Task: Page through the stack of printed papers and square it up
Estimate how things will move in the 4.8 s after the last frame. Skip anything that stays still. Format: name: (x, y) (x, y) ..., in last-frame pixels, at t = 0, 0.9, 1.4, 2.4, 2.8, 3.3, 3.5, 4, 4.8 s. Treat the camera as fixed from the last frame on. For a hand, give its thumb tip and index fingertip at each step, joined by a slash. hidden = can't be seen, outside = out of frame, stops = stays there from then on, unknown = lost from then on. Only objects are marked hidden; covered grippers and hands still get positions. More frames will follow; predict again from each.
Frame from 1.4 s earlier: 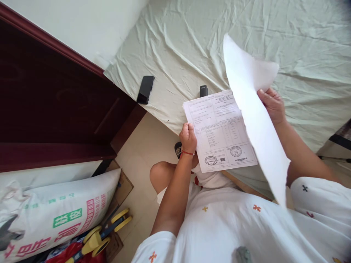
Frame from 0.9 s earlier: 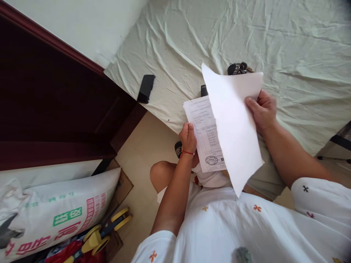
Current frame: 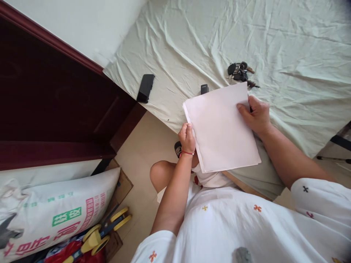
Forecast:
stack of printed papers: (223, 128) (221, 128) (221, 128) (230, 140) (228, 144) (230, 145) (231, 148) (233, 151) (223, 154)
left hand: (189, 123)/(191, 132) (189, 124)/(192, 131) (190, 124)/(192, 131) (201, 128)/(203, 135) (199, 125)/(203, 120) (201, 120)/(208, 116) (200, 119)/(208, 118) (197, 121)/(205, 121) (192, 125)/(191, 114)
right hand: (237, 106)/(246, 110) (236, 108)/(248, 112) (234, 108)/(247, 112) (220, 101)/(209, 92) (212, 106)/(210, 111) (209, 106)/(203, 108) (205, 108)/(200, 109) (202, 115)/(202, 119) (228, 107)/(228, 112)

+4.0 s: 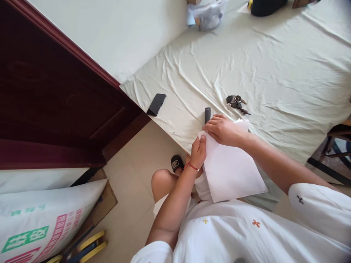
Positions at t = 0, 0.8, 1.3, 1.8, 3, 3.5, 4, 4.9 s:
stack of printed papers: (231, 163) (222, 165) (223, 166) (225, 156) (231, 129) (234, 122) (230, 131) (232, 161)
left hand: (203, 135)/(208, 136) (198, 138)/(197, 130) (198, 135)/(196, 131) (194, 131)/(194, 130) (208, 142)/(207, 140) (211, 142)/(210, 139) (211, 143)/(213, 142) (209, 133)/(209, 128)
right hand: (207, 131)/(206, 135) (227, 127)/(227, 131) (226, 128)/(223, 130) (232, 137)/(229, 137) (245, 131)/(241, 134) (243, 135)/(238, 131) (242, 135)/(239, 139) (247, 143)/(243, 146)

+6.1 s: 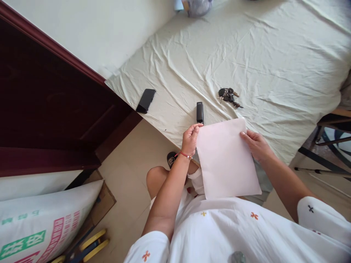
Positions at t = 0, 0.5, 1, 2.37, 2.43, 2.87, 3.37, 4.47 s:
stack of printed papers: (227, 159) (230, 159) (228, 154) (237, 152) (237, 150) (212, 135) (210, 127) (214, 128)
left hand: (200, 125)/(201, 126) (201, 127)/(198, 128) (199, 123)/(194, 121) (187, 132)/(191, 131) (186, 136)/(193, 137) (193, 146)/(195, 148) (190, 138)/(192, 145) (188, 138)/(192, 138)
right hand: (238, 133)/(233, 134) (237, 131)/(236, 133) (235, 126)/(234, 127) (252, 127)/(248, 129) (253, 125)/(248, 126) (222, 109)/(219, 115) (222, 115)/(220, 115) (233, 105)/(234, 105)

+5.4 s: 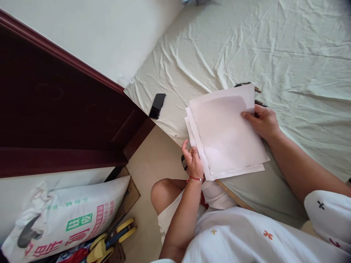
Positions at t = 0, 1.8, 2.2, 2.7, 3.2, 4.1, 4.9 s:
left hand: (193, 146)/(187, 140) (197, 146)/(199, 150) stops

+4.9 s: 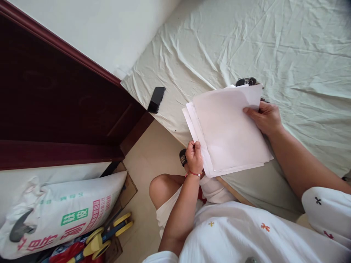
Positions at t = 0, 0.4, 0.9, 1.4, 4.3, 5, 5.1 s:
stack of printed papers: (228, 130) (234, 121) (231, 133) (229, 128) (229, 128) (231, 129) (232, 127)
left hand: (197, 142)/(199, 148) (197, 142)/(199, 148) (196, 142)/(199, 147) (197, 142)/(198, 149) (202, 142)/(191, 136) stops
right hand: (243, 110)/(243, 108) (255, 102)/(257, 98) (266, 97)/(266, 95) (241, 114)/(246, 107) (243, 111)/(246, 107) (245, 110)/(246, 108) (247, 108)/(249, 108)

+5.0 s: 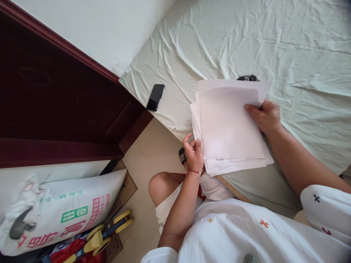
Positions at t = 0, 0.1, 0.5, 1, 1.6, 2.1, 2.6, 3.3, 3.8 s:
left hand: (198, 139)/(192, 135) (198, 140)/(192, 135) (197, 140)/(196, 135) (200, 140)/(199, 141) (196, 139)/(196, 140) (197, 139)/(196, 141) (197, 139)/(195, 139) (197, 140)/(194, 135) (196, 141)/(196, 137)
right hand: (245, 107)/(246, 106) (247, 106)/(249, 106) (246, 106)/(249, 105) (245, 106)/(248, 106) (249, 103)/(252, 101) unknown

